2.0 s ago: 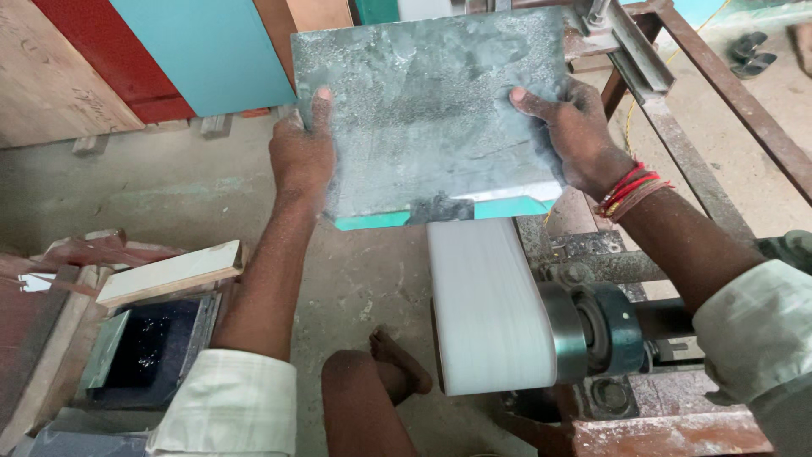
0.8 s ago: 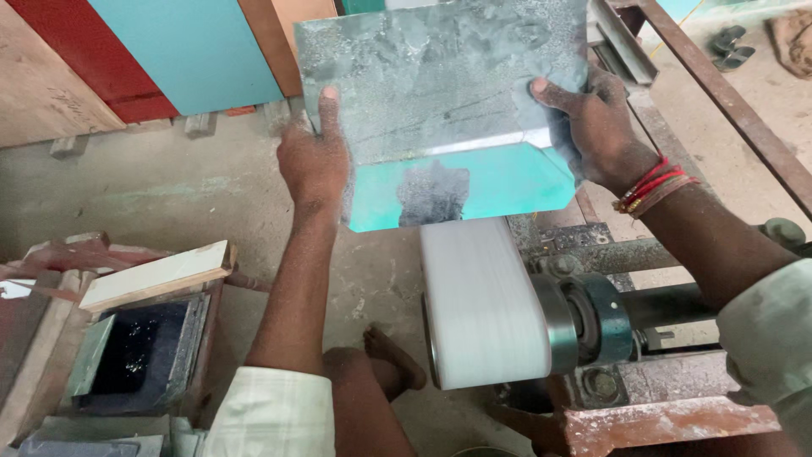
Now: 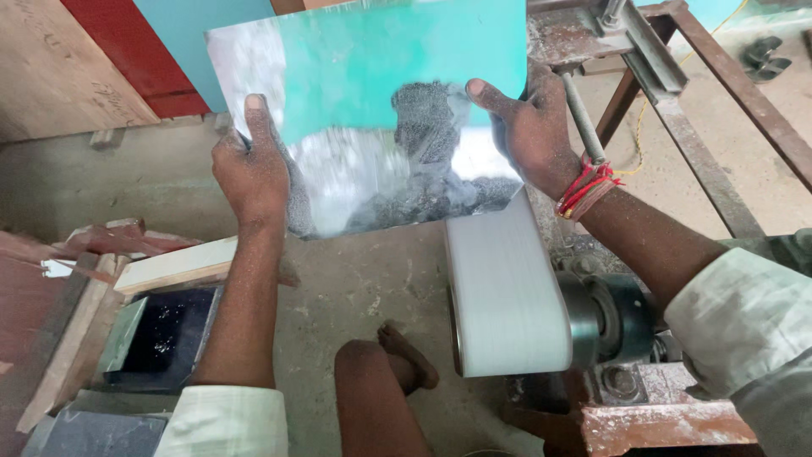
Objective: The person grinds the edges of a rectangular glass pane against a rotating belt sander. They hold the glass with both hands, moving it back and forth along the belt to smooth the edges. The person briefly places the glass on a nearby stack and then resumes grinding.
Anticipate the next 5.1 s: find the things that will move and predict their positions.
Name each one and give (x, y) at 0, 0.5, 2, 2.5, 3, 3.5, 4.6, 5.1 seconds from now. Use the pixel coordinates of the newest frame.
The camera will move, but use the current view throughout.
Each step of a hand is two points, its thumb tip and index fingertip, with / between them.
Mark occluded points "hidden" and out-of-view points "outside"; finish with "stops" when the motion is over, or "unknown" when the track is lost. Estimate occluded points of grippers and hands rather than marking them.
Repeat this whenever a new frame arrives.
dusty glass pane with clipped corners: (381, 112) (497, 85) (481, 67) (462, 61) (457, 52) (490, 64) (479, 98) (432, 98)
left hand: (256, 99)/(272, 145) (367, 83)/(368, 135) (406, 61)/(389, 73) (380, 61)/(374, 70) (383, 45)/(375, 56) (416, 62)/(393, 76) (410, 90)/(362, 113) (367, 77)/(312, 81)
right hand: (469, 80)/(480, 88) (612, 48)/(627, 62) (622, 46)/(608, 75) (603, 85)/(604, 99) (632, 60)/(660, 43) (550, 26)/(572, 39) (532, 98)/(546, 123) (497, 109)/(490, 100)

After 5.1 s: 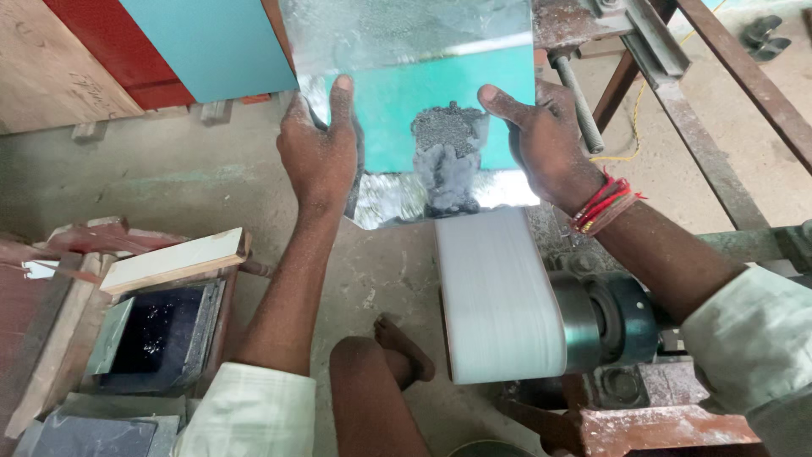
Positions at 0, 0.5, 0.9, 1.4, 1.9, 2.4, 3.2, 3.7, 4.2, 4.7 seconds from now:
dusty glass pane with clipped corners: (421, 89) (418, 83) (434, 87) (496, 76) (509, 81) (432, 100) (452, 70) (518, 71) (429, 87) (423, 99)
left hand: (350, 66)/(293, 72) (340, 77)/(303, 93) (360, 74)/(341, 75) (423, 66)/(372, 78) (440, 71)/(388, 86) (359, 85)/(323, 103) (375, 77)/(370, 80) (434, 65)/(412, 69) (350, 65)/(304, 73) (351, 80)/(308, 91)
right hand: (490, 100)/(483, 90) (480, 90)/(480, 98) (502, 92)/(499, 108) (566, 75)/(574, 103) (581, 79)/(587, 107) (509, 100)/(497, 107) (544, 73)/(548, 112) (612, 38)/(614, 81) (525, 44)/(516, 91) (512, 64)/(499, 104)

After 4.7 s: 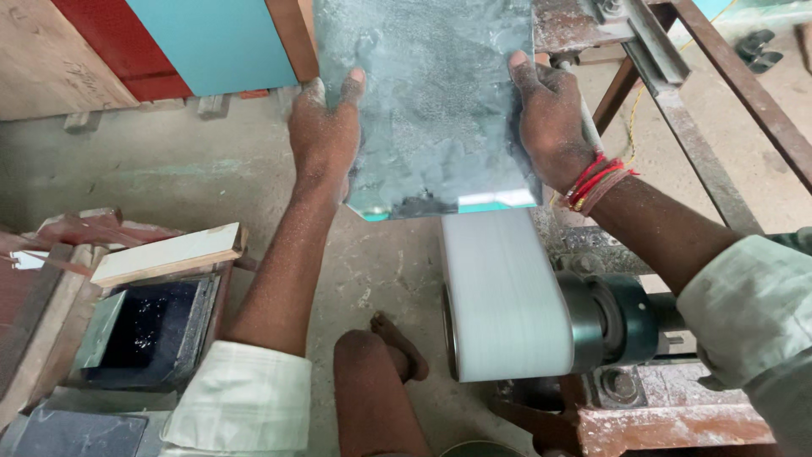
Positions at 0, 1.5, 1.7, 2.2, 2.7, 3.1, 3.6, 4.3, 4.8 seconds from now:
dusty glass pane with clipped corners: (431, 95) (205, 192) (247, 221) (293, 245) (271, 247) outside stops
clean dark tinted glass pane: (145, 330) (145, 330) (145, 330) (145, 330) (145, 330) (145, 330) (307, 125) (374, 128) (357, 69)
left hand: (361, 72)/(315, 82) (213, 272)/(214, 252) (246, 279)/(245, 269) (262, 283)/(260, 282) (238, 291)/(247, 287) (273, 291)/(254, 295) (349, 197)/(313, 150) (377, 168)/(371, 142) (200, 130)/(189, 109)
right hand: (521, 64)/(506, 103) (344, 132)/(363, 164) (344, 172)/(372, 191) (365, 225)/(369, 230) (373, 233)/(376, 214) (396, 213)/(394, 197) (552, 225)/(539, 226) (444, 193)/(420, 208) (420, 86)/(427, 94)

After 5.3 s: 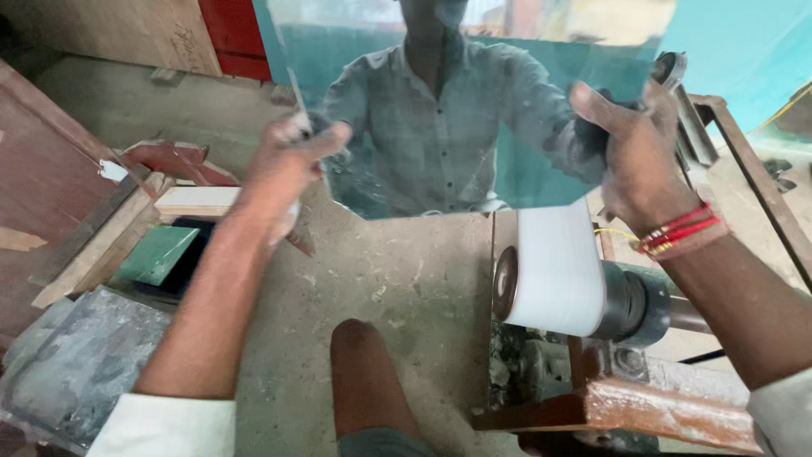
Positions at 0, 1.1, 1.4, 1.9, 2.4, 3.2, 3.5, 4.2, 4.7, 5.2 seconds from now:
clean dark tinted glass pane: (469, 89) (615, 83) (613, 90) (601, 94) (585, 97) (585, 91) stops
left hand: (347, 132)/(342, 144) (523, 118)/(493, 125) (527, 115)/(498, 119) (519, 115)/(491, 122) (507, 114)/(484, 117) (504, 114)/(481, 118) (506, 112)/(487, 111) (505, 118)/(486, 124) stops
right hand: (575, 89)/(583, 84) (687, 111)/(687, 116) (677, 116)/(693, 114) (673, 109)/(704, 119) (664, 106)/(698, 115) (661, 101)/(696, 105) (663, 103)/(694, 109) (668, 107)/(697, 108) (662, 117)/(667, 113) (663, 112)/(688, 96)

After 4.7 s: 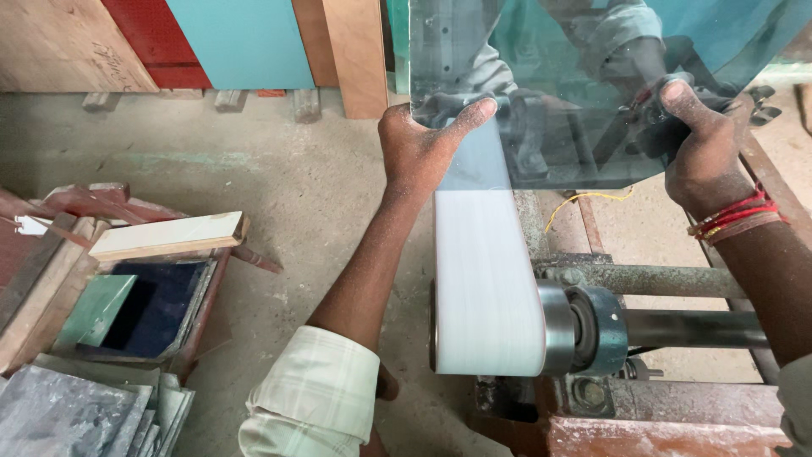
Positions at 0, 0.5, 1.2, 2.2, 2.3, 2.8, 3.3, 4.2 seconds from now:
right hand: (669, 97)/(674, 92) (670, 91)/(698, 71) (670, 92)/(691, 76) (661, 77)/(688, 77) (662, 78)/(694, 86) (659, 74)/(682, 76) (664, 80)/(675, 81) (668, 79)/(692, 76)

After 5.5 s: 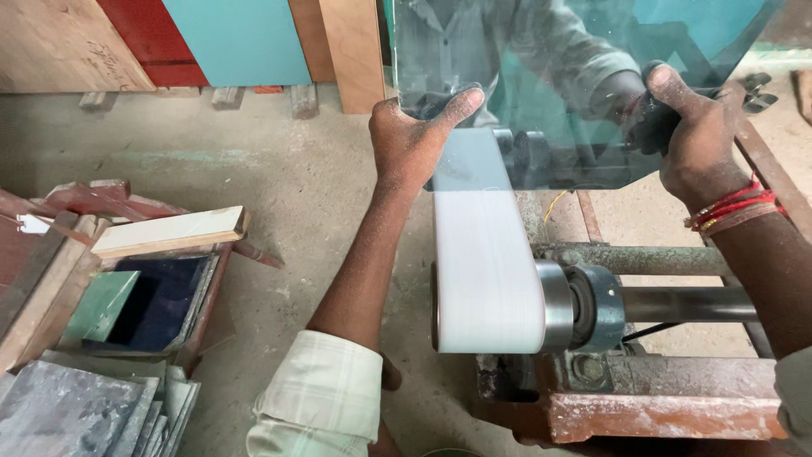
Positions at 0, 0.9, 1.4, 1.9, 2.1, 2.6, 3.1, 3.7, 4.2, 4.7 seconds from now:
clean dark tinted glass pane: (568, 71) (525, 73) (525, 68) (526, 71) (524, 71) (522, 72) (526, 69) (517, 69) (533, 69) (529, 68)
left hand: (477, 99)/(455, 105) (437, 101)/(403, 99) (440, 95)/(404, 93) (439, 93)/(399, 90) (436, 94)/(393, 92) (435, 94)/(381, 95) (433, 99)/(391, 91) (424, 105)/(391, 103) (439, 99)/(405, 95) (442, 90)/(397, 84)
right hand: (659, 74)/(693, 74) (611, 71)/(619, 85) (615, 71)/(614, 72) (615, 74)/(623, 90) (611, 71)/(618, 82) (609, 68)/(618, 91) (621, 82)/(630, 82) (612, 81)/(626, 80) (624, 80)/(634, 67) (619, 65)/(623, 76)

